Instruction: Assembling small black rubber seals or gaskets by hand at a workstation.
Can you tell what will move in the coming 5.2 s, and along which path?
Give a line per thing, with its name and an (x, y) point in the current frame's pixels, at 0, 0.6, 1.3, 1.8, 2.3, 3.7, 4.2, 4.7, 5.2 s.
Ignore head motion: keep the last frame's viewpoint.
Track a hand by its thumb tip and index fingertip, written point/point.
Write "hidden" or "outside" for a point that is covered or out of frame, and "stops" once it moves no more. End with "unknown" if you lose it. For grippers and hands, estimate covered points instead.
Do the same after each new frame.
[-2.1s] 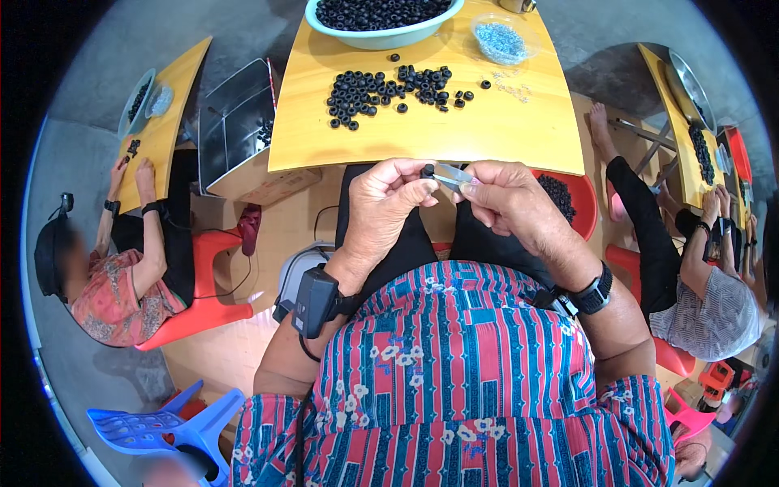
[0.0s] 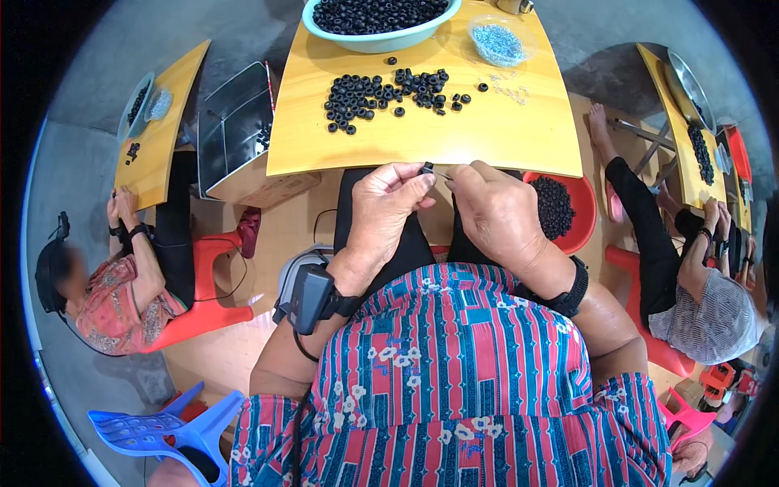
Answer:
small black rubber seal: (426, 169) (428, 174) (421, 165) (425, 161) (420, 169) (433, 189) (430, 191) (429, 191) (425, 187)
red-handled thread snips: (448, 179) (443, 180) (435, 170) (440, 164) (538, 123) (544, 128) stops
left hand: (429, 179)/(429, 166) (421, 181)/(427, 172) (403, 167)/(421, 167) (410, 161)/(432, 154) (408, 168)/(429, 163) (418, 190)/(436, 187) (425, 198)/(434, 183) (425, 197)/(430, 185) (418, 194)/(426, 182)
right hand: (460, 187)/(461, 181) (457, 198)/(457, 179) (457, 189)/(455, 171) (462, 189)/(465, 175) (539, 135)/(541, 120) (442, 181)/(431, 175) (435, 182)/(432, 177) (430, 183)/(431, 180) (436, 180)/(426, 175)

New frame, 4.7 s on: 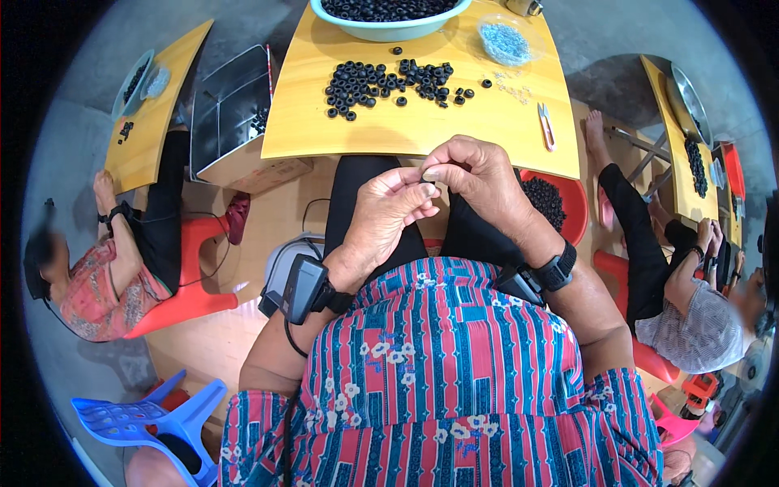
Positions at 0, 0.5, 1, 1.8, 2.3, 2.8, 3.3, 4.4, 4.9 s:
left hand: (424, 188)/(430, 176) (417, 184)/(425, 172) (422, 188)/(423, 177) (426, 187)/(425, 178) (420, 181)/(417, 171) (421, 179)/(420, 173) (414, 176)/(418, 172) (424, 184)/(422, 180) (420, 181)/(418, 177)

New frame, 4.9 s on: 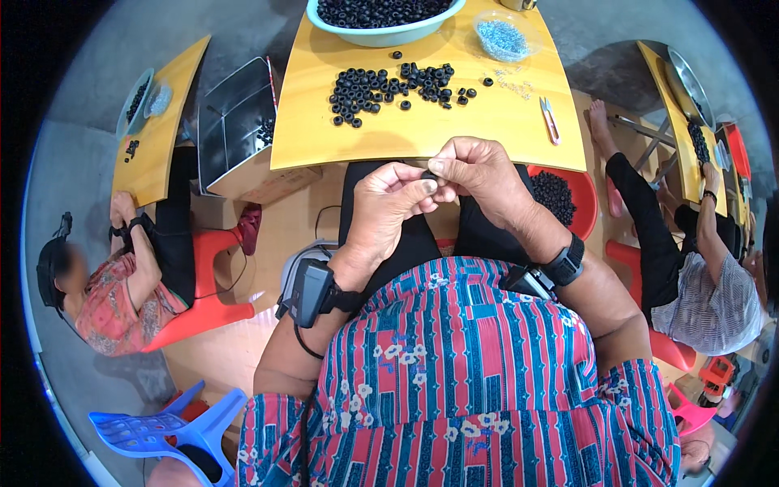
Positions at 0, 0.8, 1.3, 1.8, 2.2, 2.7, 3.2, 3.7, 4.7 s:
small black rubber seal: (430, 177) (433, 181) (430, 174) (431, 168) (434, 176) (442, 176) (445, 184) (444, 184) (451, 184)
left hand: (428, 182)/(426, 178) (431, 184)/(431, 182) (430, 180)/(428, 176) (429, 176)/(428, 172) (432, 185)/(430, 175) (445, 187)/(443, 159) (458, 197)/(456, 167) (458, 196)/(454, 167) (457, 203)/(451, 165)
right hand: (435, 161)/(436, 172) (435, 168)/(438, 177) (436, 163)/(441, 171) (442, 145)/(438, 173) (439, 158)/(434, 189) (444, 178)/(442, 181) (443, 198)/(443, 176) (445, 197)/(439, 177) (455, 188)/(450, 184)

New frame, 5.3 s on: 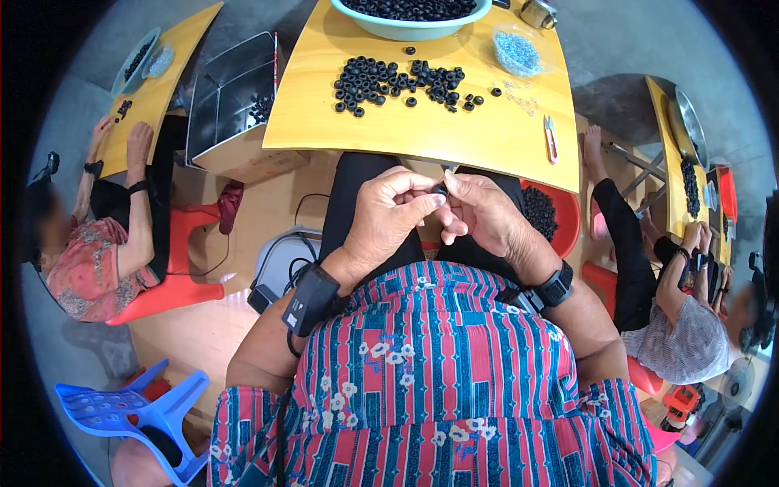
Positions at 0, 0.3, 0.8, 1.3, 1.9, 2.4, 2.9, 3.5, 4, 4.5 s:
left hand: (437, 199)/(436, 191) (432, 200)/(433, 189) (431, 200)/(430, 183) (447, 202)/(450, 183) (443, 201)/(447, 175) (433, 201)/(435, 187) stops
right hand: (449, 170)/(446, 209) (448, 169)/(442, 207) (442, 173)/(435, 199) (439, 201)/(433, 194) (439, 193)/(431, 192) (451, 174)/(442, 204) (458, 172)/(446, 185) (446, 184)/(441, 183) (449, 185)/(445, 179) (454, 183)/(445, 174)

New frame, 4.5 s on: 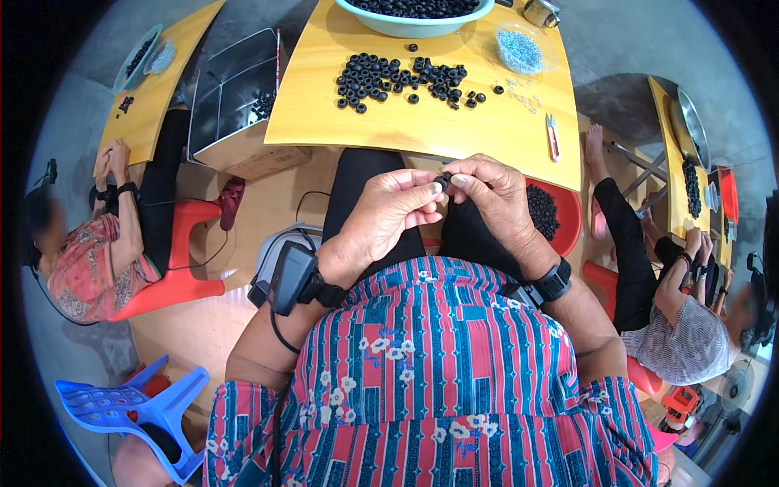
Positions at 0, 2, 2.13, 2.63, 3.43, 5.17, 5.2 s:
small black rubber seal: (443, 181) (437, 189) (437, 189) (437, 193) (436, 195) (426, 159) (429, 157)
left hand: (433, 185)/(439, 181) (432, 197)/(432, 184) (439, 200)/(439, 177) (445, 197)/(450, 179) (440, 198)/(450, 182) (423, 159)/(426, 167) (424, 158)/(427, 166)
right hand: (456, 179)/(447, 170) (448, 174)/(448, 204) (446, 179)/(440, 201) (443, 197)/(434, 189) (438, 202)/(435, 192) (432, 152)/(425, 153) (433, 151)/(426, 151)

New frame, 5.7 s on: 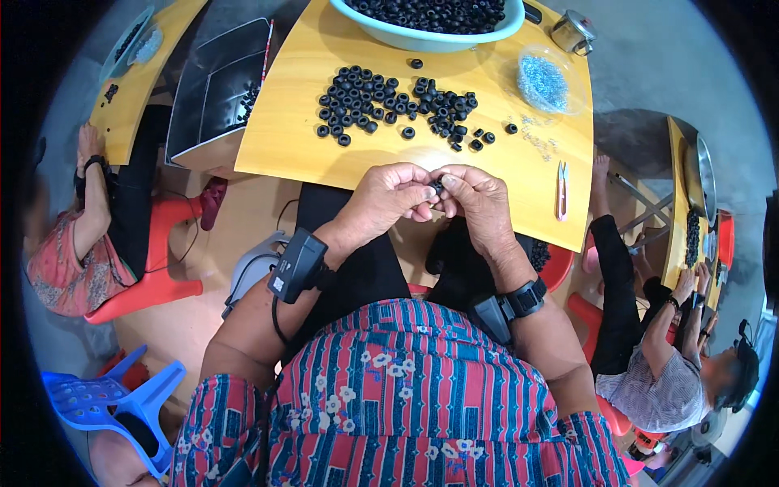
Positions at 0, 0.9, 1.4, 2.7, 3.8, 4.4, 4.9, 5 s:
small black rubber seal: (436, 187) (435, 186) (437, 186) (435, 190) (433, 190) (435, 224) (444, 246) (445, 243)
left hand: (431, 190)/(436, 187) (431, 188)/(435, 187) (432, 189)/(438, 186) (428, 192)/(435, 191) (429, 193)/(435, 191) (431, 230)/(435, 218) (436, 252)/(440, 239) (436, 252)/(443, 231)
right hand: (447, 176)/(433, 176) (444, 180)/(435, 176) (448, 180)/(439, 177) (444, 188)/(436, 181) (445, 191)/(439, 177) (451, 215)/(437, 217) (457, 238)/(443, 251) (455, 237)/(443, 249)

